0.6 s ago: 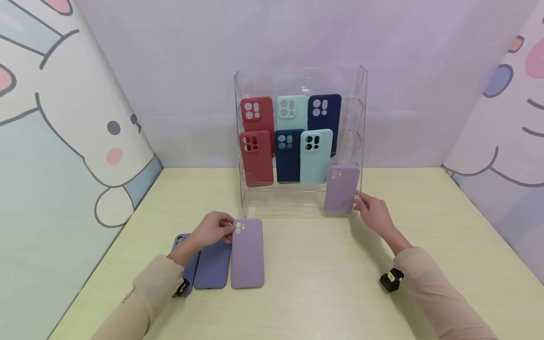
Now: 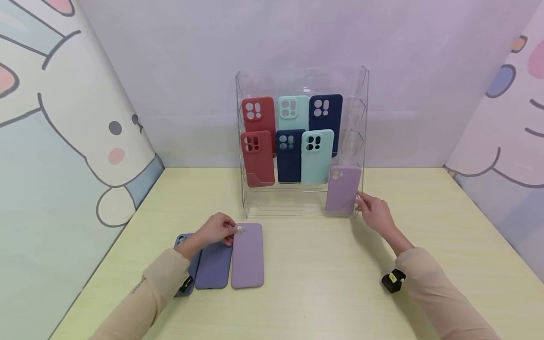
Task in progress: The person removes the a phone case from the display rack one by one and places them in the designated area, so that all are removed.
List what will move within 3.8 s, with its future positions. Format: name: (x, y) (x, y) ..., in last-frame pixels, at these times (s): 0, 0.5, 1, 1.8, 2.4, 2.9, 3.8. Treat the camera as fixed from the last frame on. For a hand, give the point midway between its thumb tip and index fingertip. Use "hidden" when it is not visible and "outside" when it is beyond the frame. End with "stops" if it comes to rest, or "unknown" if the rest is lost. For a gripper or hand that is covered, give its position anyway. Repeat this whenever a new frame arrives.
left hand: (235, 233) (231, 225) (232, 209) (238, 179) (242, 172) stops
right hand: (361, 197) (362, 196) (361, 197) (361, 196) (361, 197) (363, 195) (365, 174)

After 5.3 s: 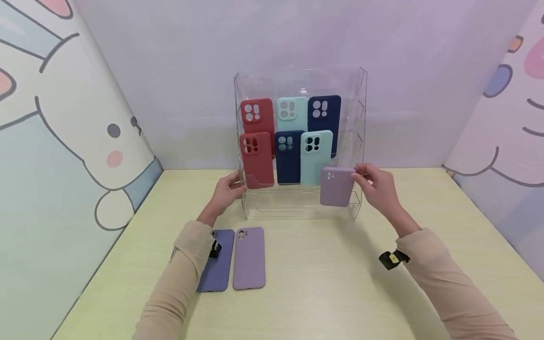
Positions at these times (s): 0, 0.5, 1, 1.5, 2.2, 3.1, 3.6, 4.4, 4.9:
lilac phone case: (337, 187) (331, 191) (320, 212) (309, 227) (295, 243) (281, 253) stops
left hand: (244, 178) (244, 183) (245, 190) stops
right hand: (356, 174) (354, 174) (340, 189) (324, 201) (304, 215) (290, 229) (290, 232) (306, 209) (319, 181)

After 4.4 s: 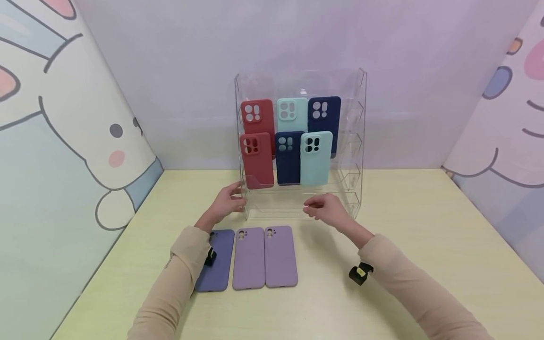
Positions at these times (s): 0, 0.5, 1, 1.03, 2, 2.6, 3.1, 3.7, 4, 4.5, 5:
mint green phone case: (315, 158) (315, 158) (315, 158) (315, 158) (316, 160) (318, 159) (321, 154) (324, 166) (323, 174) (321, 193) (317, 209)
right hand: (306, 209) (319, 181) (329, 153) (330, 152) (332, 134) (335, 134) (340, 127) (343, 139) (343, 150) (339, 167) (334, 183)

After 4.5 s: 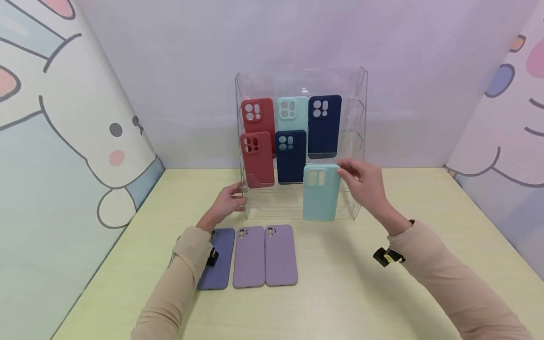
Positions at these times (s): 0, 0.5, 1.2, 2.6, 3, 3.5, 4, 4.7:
mint green phone case: (321, 193) (318, 209) (315, 232) (314, 254) stops
right hand: (339, 167) (335, 183) (330, 201) (322, 225) (323, 225) (321, 210) (321, 183) (311, 153)

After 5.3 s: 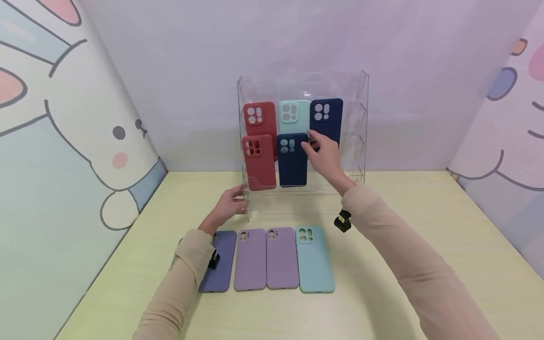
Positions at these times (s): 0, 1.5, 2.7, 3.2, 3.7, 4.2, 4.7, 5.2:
navy blue phone case: (292, 160) (298, 154) (315, 178) (324, 192) (334, 207) (343, 223) (352, 241) (353, 253)
right hand: (306, 135) (313, 129) (334, 153) (346, 167) (355, 180) (363, 190) (367, 206) (364, 219)

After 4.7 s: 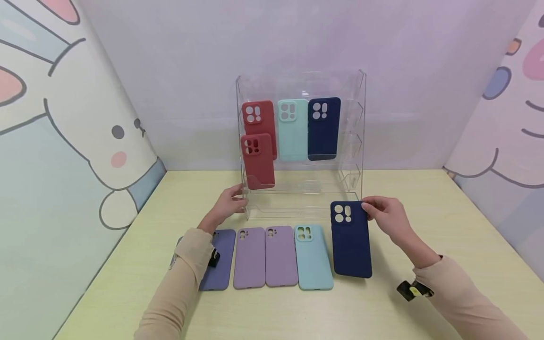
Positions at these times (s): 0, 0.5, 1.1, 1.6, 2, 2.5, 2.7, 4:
navy blue phone case: (351, 239) (352, 251) (348, 256) stops
right hand: (366, 204) (362, 217) (354, 228) (352, 216) (342, 201) (323, 184) (316, 174) (284, 136)

